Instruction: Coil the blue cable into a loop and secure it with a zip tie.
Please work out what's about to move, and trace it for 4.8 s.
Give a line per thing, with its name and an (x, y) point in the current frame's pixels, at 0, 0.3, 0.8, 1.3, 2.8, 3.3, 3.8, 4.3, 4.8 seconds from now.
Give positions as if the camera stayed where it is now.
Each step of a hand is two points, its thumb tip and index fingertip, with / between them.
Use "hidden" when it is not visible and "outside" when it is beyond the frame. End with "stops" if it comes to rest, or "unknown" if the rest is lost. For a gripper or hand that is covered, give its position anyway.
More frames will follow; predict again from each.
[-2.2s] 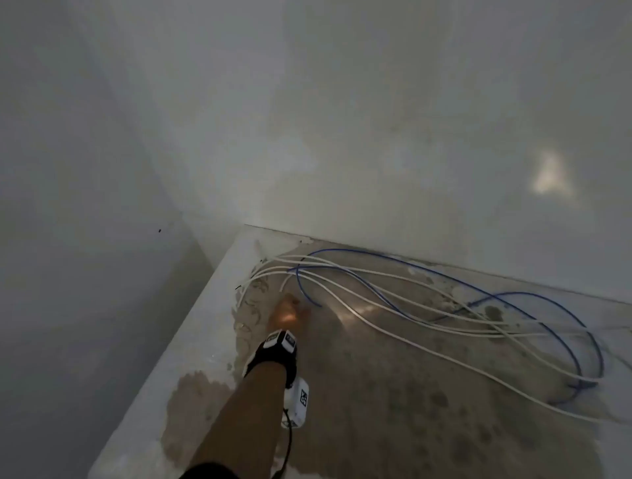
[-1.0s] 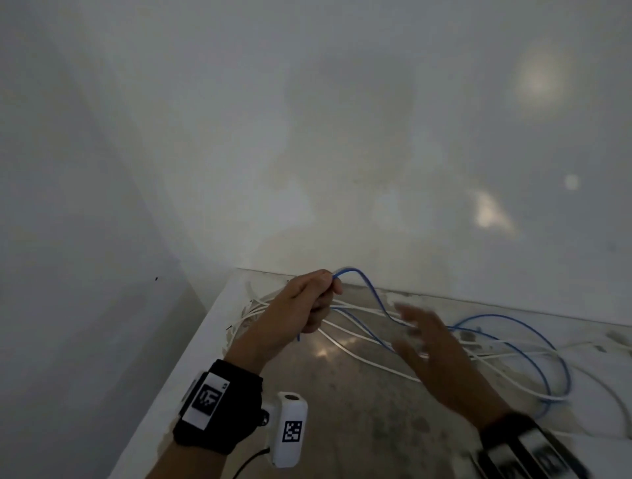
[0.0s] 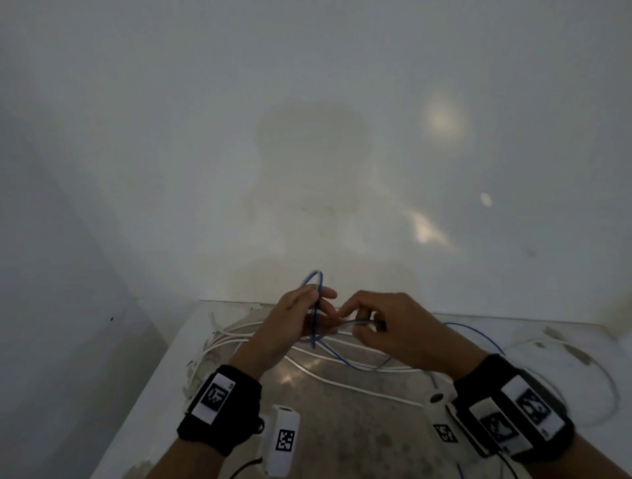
blue cable: (341, 325) (360, 322) (366, 282) (354, 288) (404, 380) (379, 338) (384, 354) (386, 367) (472, 392)
left hand: (316, 290)/(336, 300) (342, 314)/(361, 341) (316, 279)/(336, 292) (304, 264)/(329, 268) (378, 333)/(388, 360) (338, 300)/(359, 317) (366, 321)/(391, 333) (370, 336)/(390, 342) (445, 377)/(474, 406)
right hand: (351, 328)/(340, 321) (367, 307)/(366, 310) (433, 333)/(419, 344) (401, 399)/(386, 370) (418, 327)/(405, 333) (410, 382)/(404, 358) (394, 390)/(400, 392) (377, 412)/(385, 418) (467, 437)/(472, 462)

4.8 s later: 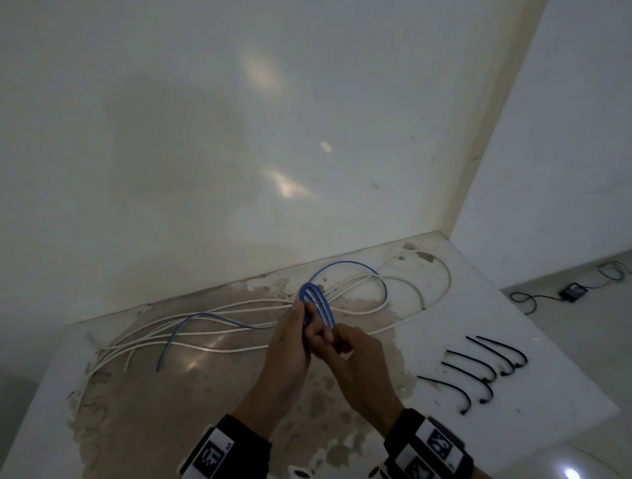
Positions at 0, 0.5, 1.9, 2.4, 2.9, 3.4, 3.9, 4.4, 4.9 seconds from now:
blue cable: (317, 304) (369, 349) (340, 325) (346, 336) (350, 328) (356, 334) stops
black zip tie: (451, 386) (450, 381) (364, 326) (333, 292) (340, 284) (346, 292) (337, 284) (340, 288) (340, 294)
left hand: (296, 301)/(320, 315) (332, 316)/(344, 332) (307, 293)/(319, 316) (324, 296)/(337, 312) (324, 285)/(340, 286) (321, 282)/(335, 298) (313, 281)/(321, 294) (314, 282)/(321, 297) (316, 285)/(323, 301)
right hand: (314, 339)/(327, 357) (456, 408)/(444, 398) (389, 318)/(377, 317) (361, 299)/(353, 295) (359, 294)/(354, 281) (352, 290)/(348, 281) (351, 291)/(346, 281) (355, 290)/(353, 283) (351, 298)/(350, 289)

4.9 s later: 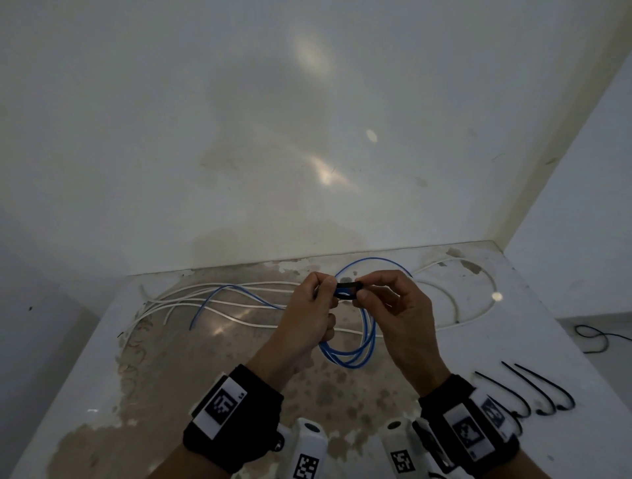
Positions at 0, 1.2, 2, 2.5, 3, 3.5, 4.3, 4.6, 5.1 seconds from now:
black zip tie: (348, 288) (354, 289) (349, 292) (351, 290) (349, 286) (347, 282) (356, 286) (356, 290) (364, 298)
left hand: (330, 275)/(335, 293) (334, 274)/(338, 291) (346, 279)/(341, 294) (339, 277)/(337, 294) (340, 273)/(339, 292) (332, 271)/(335, 289) (339, 274)/(342, 293) (341, 277)/(345, 297) (347, 283)/(351, 304)
right hand: (364, 295)/(364, 285) (373, 297)/(379, 291) (368, 296)/(361, 289) (365, 296)/(364, 289) (365, 292)/(368, 283) (366, 289)/(370, 280) (372, 291)/(380, 285) (373, 295)/(381, 287) (381, 305)/(388, 297)

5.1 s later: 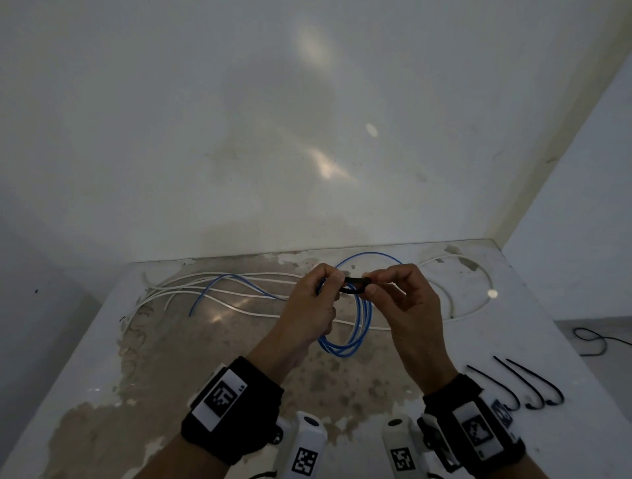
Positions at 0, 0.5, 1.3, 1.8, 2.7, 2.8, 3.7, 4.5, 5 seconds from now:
blue cable: (357, 324) (371, 331) (424, 321) (415, 315) (337, 311) (332, 310) (314, 302) (317, 307) (346, 355)
black zip tie: (355, 284) (374, 294) (427, 286) (416, 282) (336, 273) (324, 273) (333, 280) (329, 297) (344, 350)
left hand: (339, 269)/(342, 289) (361, 278)/(363, 299) (408, 270)/(417, 289) (401, 264)/(407, 283) (340, 271)/(349, 268) (330, 275)/(338, 273) (301, 265)/(306, 267) (315, 277)/(319, 278) (326, 315)/(345, 320)
right hand: (372, 291)/(378, 284) (384, 301)/(390, 290) (444, 291)/(451, 282) (428, 291)/(439, 281) (353, 274)/(345, 286) (344, 279)/(337, 292) (357, 294)/(359, 309) (338, 302)/(348, 328) (366, 331)/(353, 344)

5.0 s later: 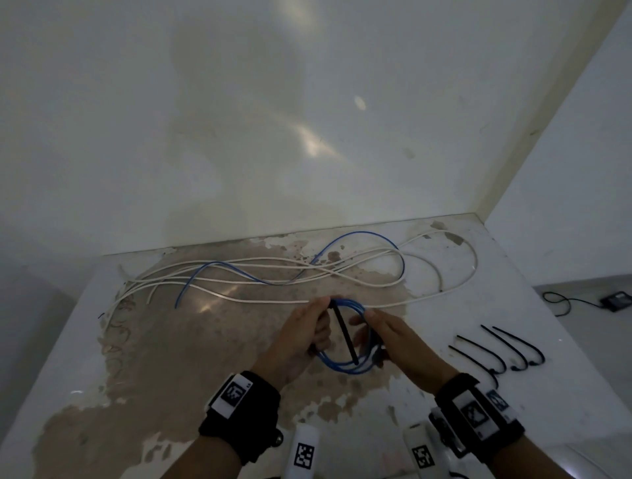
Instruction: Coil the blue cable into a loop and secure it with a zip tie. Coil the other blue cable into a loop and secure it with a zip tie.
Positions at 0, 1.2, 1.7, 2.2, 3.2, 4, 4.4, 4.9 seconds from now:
blue cable: (348, 337) (382, 379) stops
blue cable: (315, 260) (315, 260) (315, 260) hidden hidden (343, 142) (381, 105) (417, 93)
black zip tie: (345, 332) (370, 381) stops
left hand: (325, 298)/(344, 302) (347, 377)/(344, 358) unknown
right hand: (367, 311)/(354, 325) (416, 345)/(415, 346) unknown

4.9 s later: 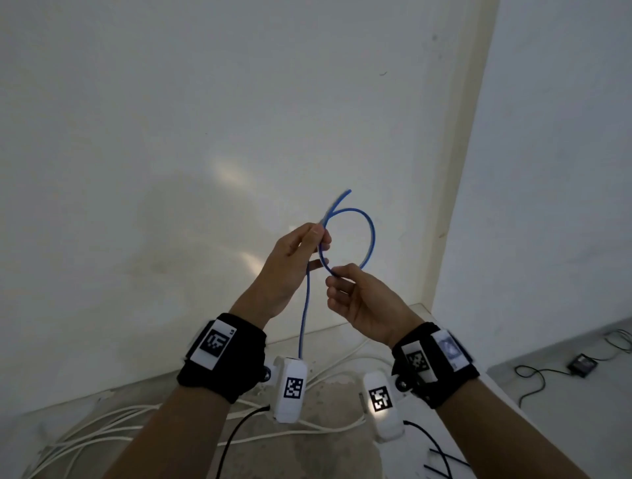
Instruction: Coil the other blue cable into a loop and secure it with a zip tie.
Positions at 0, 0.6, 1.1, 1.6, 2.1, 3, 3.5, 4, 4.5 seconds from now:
blue cable: (320, 242) (245, 291) (256, 338) (267, 320) (279, 362) (312, 385) (300, 351) (314, 357) (305, 377)
left hand: (316, 227)/(333, 240) (221, 227)/(223, 235) (229, 278)/(229, 294) (228, 273)/(240, 286) (241, 310)/(241, 326) (287, 315)/(295, 348) (275, 309)/(277, 335) (295, 325)/(303, 339) (296, 322)/(307, 340)
right hand: (335, 268)/(332, 271) (330, 316)/(323, 325) (346, 349)/(345, 355) (303, 353)/(297, 383) (337, 328)/(336, 318) (318, 313)/(301, 325) (329, 326)/(319, 310) (332, 311)/(320, 301) (324, 328)/(305, 313)

